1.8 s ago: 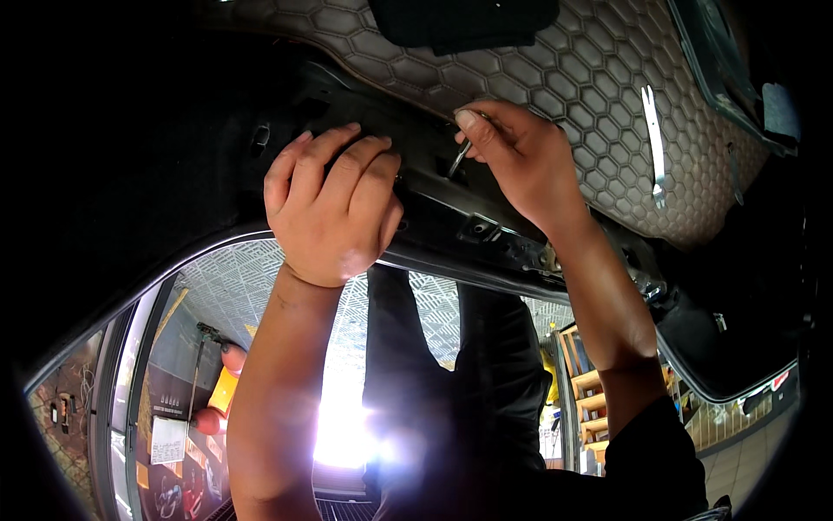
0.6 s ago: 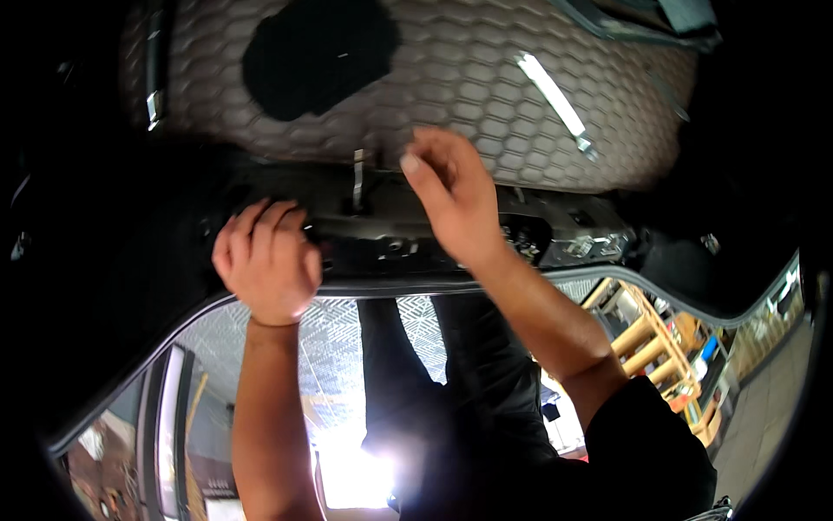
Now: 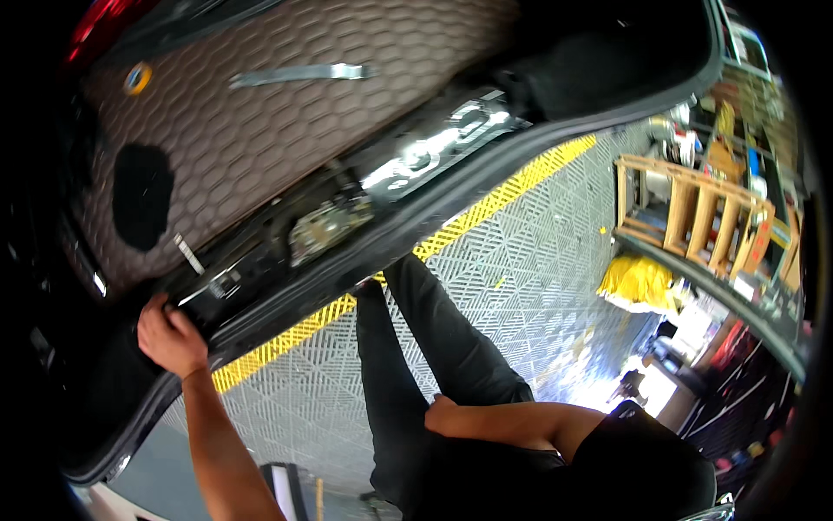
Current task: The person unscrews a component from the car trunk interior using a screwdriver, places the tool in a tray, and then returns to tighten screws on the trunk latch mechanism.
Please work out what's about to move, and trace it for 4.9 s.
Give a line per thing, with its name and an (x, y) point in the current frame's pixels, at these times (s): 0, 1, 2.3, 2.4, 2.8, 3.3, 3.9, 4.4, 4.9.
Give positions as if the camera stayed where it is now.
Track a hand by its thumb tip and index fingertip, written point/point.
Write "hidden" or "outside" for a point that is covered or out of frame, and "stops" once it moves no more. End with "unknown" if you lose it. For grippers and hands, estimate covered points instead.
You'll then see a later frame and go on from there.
black-handled socket screwdriver: hidden hidden (556, 24) (556, 24) (551, 22) (592, 24) (625, 68) (602, 132) (556, 168)
left hand: (166, 306)/(161, 292) (581, 225)/(575, 214) (619, 44)/(605, 32) (616, 37)/(603, 26) (615, 25)/(602, 17) (637, 62)/(632, 59) (645, 93)/(637, 94) (611, 124)/(607, 125) (569, 142)/(564, 143)
right hand: (440, 421)/(440, 421) (560, 322)/(554, 327) (569, 29)/(567, 30) (555, 29)/(556, 32) (547, 26)/(550, 32) (598, 33)/(592, 31) (635, 71)/(629, 68) (620, 127)/(611, 123) (581, 164)/(561, 154)

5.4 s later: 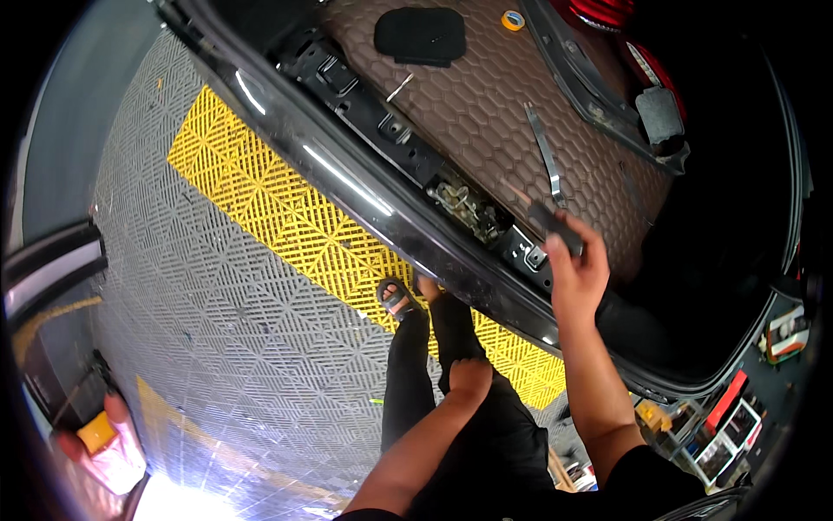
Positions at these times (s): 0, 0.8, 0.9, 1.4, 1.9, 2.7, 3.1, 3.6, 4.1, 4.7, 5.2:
black-handled socket screwdriver: (544, 218) (458, 68) (462, 66) (444, 61) (441, 55) (444, 56) (438, 72) stops
slim metal socket bit: (400, 87) (400, 87) (400, 87) (392, 118) (396, 103) (402, 96) (409, 91) (411, 92) (411, 93) (406, 98) (402, 104)
left hand: (481, 368)/(476, 369) (411, 322)/(399, 319) (417, 227)/(412, 220) (405, 102)/(402, 104) (409, 99)/(406, 102) (408, 99)/(406, 105) (401, 102)/(396, 105) (403, 105)/(396, 106) (402, 107)/(394, 106) (377, 114)/(380, 113) (370, 119)/(373, 123)
right hand: (551, 238)/(563, 217) (473, 44)/(483, 47) (475, 43)/(486, 45) (454, 40)/(463, 43) (447, 38)/(462, 43) (457, 28)/(453, 41) (477, 32)/(462, 39) (479, 31)/(469, 37) (478, 33)/(468, 41) (479, 36)/(460, 42) (481, 38)/(462, 45)

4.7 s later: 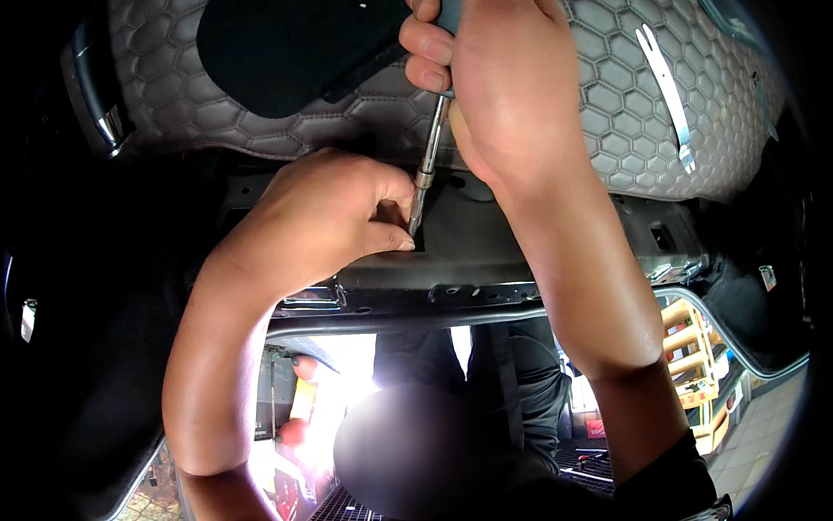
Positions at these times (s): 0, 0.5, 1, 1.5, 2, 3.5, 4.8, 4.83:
black-handled socket screwdriver: (444, 81) (445, 91) (451, 91) (438, 85) (404, 85) (432, 76) (419, 73) (418, 72)
slim metal socket bit: (419, 201) (422, 206) (428, 202) (424, 200) (394, 209) (409, 209) (409, 201) (408, 200)
left hand: (396, 242)/(395, 222) (390, 243)/(396, 230) (394, 236)/(397, 224) (401, 236)/(400, 216) (412, 205)/(416, 177) (425, 184)/(421, 167) (438, 165)/(429, 139) (430, 163)/(420, 142)

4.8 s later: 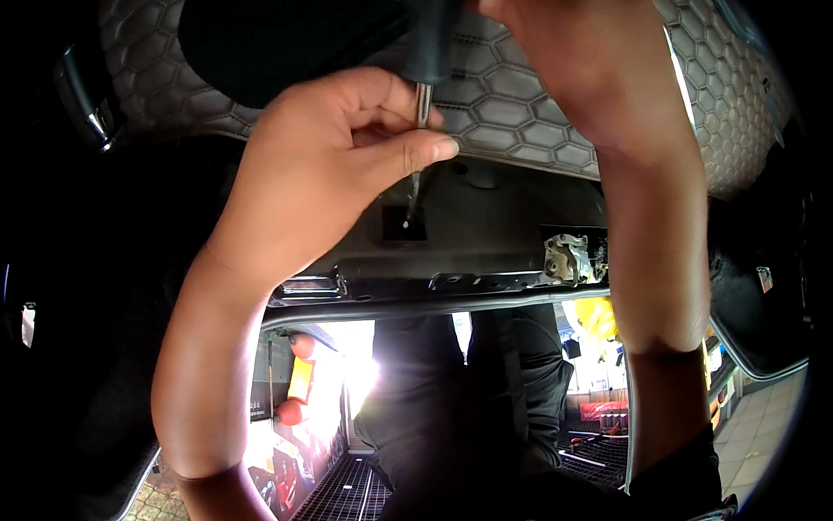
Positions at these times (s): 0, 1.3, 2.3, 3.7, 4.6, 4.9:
black-handled socket screwdriver: (429, 59) (449, 51) (415, 53) (432, 33) (463, 51) (461, 38)
slim metal socket bit: (415, 190) (414, 181) (410, 192) (404, 131) (429, 158) (413, 199)
left hand: (437, 150)/(426, 128) (441, 136)/(435, 112) (423, 136)/(420, 119) (426, 146)/(430, 114) (424, 168)/(436, 147) (435, 158)/(427, 132)

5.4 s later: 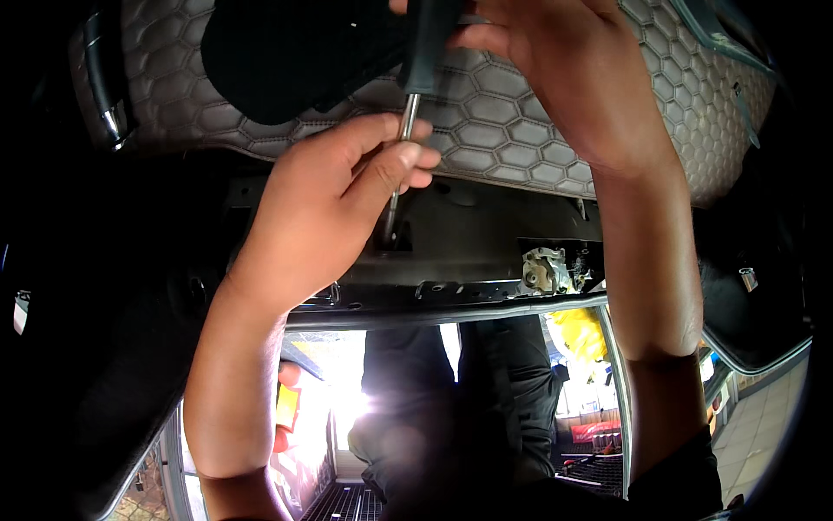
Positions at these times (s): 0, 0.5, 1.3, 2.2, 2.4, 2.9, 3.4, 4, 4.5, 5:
black-handled socket screwdriver: (420, 68) (403, 77) (388, 73) (435, 64) (465, 61) (469, 70) (486, 101) (453, 119) (439, 104) (439, 128)
left hand: (439, 165)/(421, 134) (411, 159)/(398, 155) (408, 159)/(396, 141) (422, 183)/(414, 158) (432, 189)/(431, 158) (433, 188)/(416, 164) (440, 202)/(432, 175) (452, 195)/(441, 155) (442, 177)/(426, 149) (412, 203)/(411, 176)
right hand: outside outside outside (487, 14)/(454, 1) (484, 26)/(454, 11) (458, 46)/(428, 27) (417, 69)/(393, 46) (426, 71)/(401, 45) (434, 62)/(406, 32) (387, 79)/(362, 40)

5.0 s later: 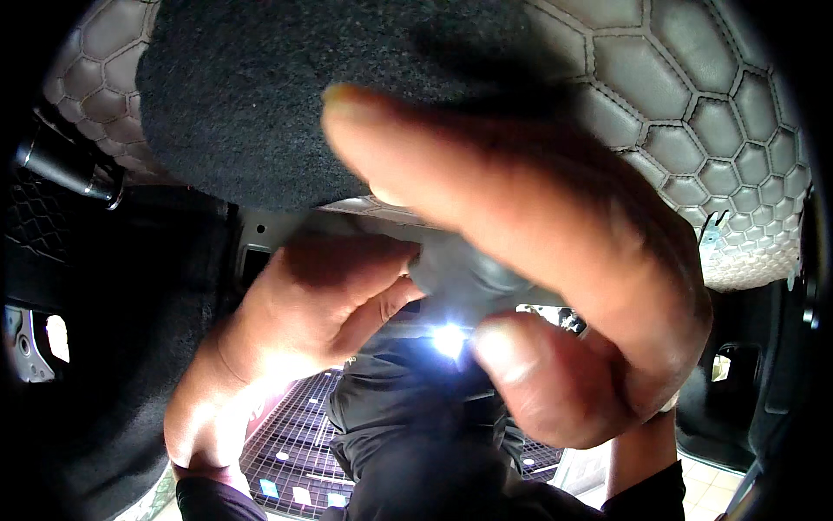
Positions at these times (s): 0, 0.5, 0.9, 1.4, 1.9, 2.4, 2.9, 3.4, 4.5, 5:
black-handled socket screwdriver: (462, 270) (452, 255) (444, 244) (408, 269) (432, 247) (409, 266) (440, 244) (454, 230) (469, 234) (504, 283)
left hand: (417, 297)/(423, 267) (446, 291)/(440, 238) (417, 296)/(429, 267) (434, 307)/(436, 260) (436, 298)/(442, 264) (421, 309)/(444, 263) (430, 305)/(451, 261) (434, 309)/(425, 260) (430, 312)/(422, 273) (430, 316)/(432, 271)
right hand: (398, 254)/(372, 130) (390, 258)/(363, 127) (408, 260)/(383, 122) (401, 271)/(375, 128) (389, 272)/(361, 123) (427, 291)/(396, 126) (440, 329)/(451, 94) (452, 344)/(441, 150) (425, 296)/(442, 185) (428, 299)/(433, 205)

